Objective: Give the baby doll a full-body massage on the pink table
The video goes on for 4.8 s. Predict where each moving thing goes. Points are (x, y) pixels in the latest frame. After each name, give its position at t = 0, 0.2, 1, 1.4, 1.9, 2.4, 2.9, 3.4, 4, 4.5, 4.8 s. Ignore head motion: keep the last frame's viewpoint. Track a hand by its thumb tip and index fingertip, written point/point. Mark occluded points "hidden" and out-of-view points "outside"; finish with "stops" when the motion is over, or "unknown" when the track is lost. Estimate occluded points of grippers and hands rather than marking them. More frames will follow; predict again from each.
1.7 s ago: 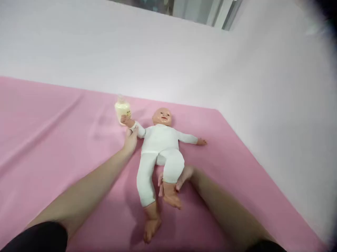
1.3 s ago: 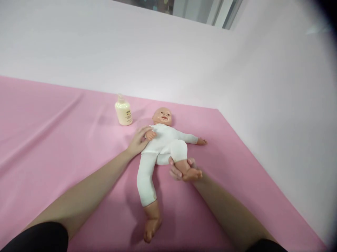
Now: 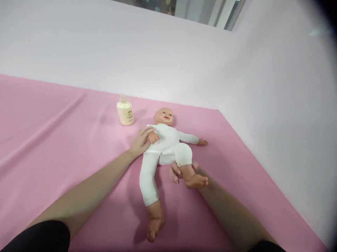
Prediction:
left hand: (151, 138)/(155, 130) (151, 140)/(159, 136) (145, 130)/(143, 123) (152, 137)/(154, 129) (150, 139)/(158, 134) (149, 133)/(148, 126) (139, 126)/(138, 122) (144, 129)/(142, 124) (153, 141)/(155, 131) (148, 134)/(148, 128) (139, 129)/(138, 121)
right hand: (194, 166)/(179, 173) (187, 148)/(179, 158) (191, 183)/(172, 192) (190, 157)/(177, 167) (183, 143)/(175, 155) (187, 150)/(174, 162) (188, 179)/(171, 185) (192, 180)/(172, 179) (180, 148)/(169, 152) (181, 155)/(163, 157) (182, 174)/(161, 174)

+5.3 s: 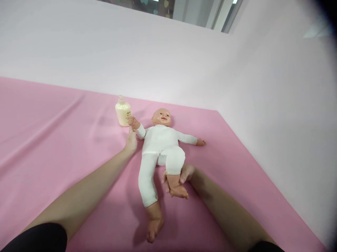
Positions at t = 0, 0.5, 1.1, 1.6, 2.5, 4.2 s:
left hand: (137, 130)/(136, 122) (148, 136)/(150, 129) (151, 139)/(152, 130) unknown
right hand: (183, 182)/(163, 183) (179, 151)/(168, 154) (180, 151)/(168, 154) (186, 167)/(171, 172) (179, 151)/(169, 156) (179, 155)/(166, 158)

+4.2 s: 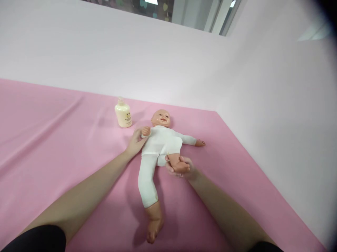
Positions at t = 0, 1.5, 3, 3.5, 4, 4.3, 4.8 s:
right hand: (179, 156)/(166, 159) (184, 193)/(159, 187) (179, 195)/(155, 185) (182, 166)/(165, 164) (175, 157)/(164, 155) stops

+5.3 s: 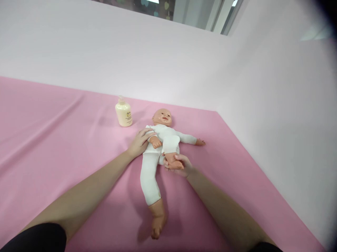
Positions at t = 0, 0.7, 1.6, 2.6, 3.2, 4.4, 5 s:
left hand: (148, 139)/(155, 134) (143, 131)/(142, 125) (147, 137)/(154, 133) (144, 132)/(146, 128) (148, 135)/(148, 130) (136, 128)/(136, 125) (148, 136)/(149, 130)
right hand: (175, 157)/(164, 156) (183, 185)/(164, 189) (183, 151)/(172, 158) (179, 164)/(163, 166) (180, 164)/(166, 170) (182, 182)/(171, 188) (187, 172)/(170, 175)

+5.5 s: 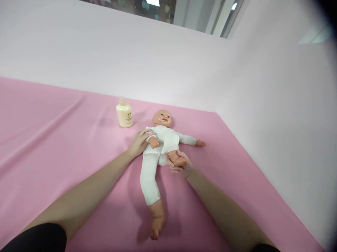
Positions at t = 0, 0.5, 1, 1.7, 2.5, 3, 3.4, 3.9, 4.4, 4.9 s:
left hand: (148, 139)/(155, 134) (142, 131)/(141, 128) (141, 131)/(138, 127) (145, 140)/(154, 134) (137, 128)/(137, 126) (150, 137)/(149, 131) (153, 142)/(155, 132) stops
right hand: (175, 149)/(167, 157) (179, 173)/(163, 176) (183, 193)/(161, 190) (175, 151)/(166, 158) (177, 186)/(159, 185) (180, 167)/(164, 167) (179, 150)/(168, 153) stops

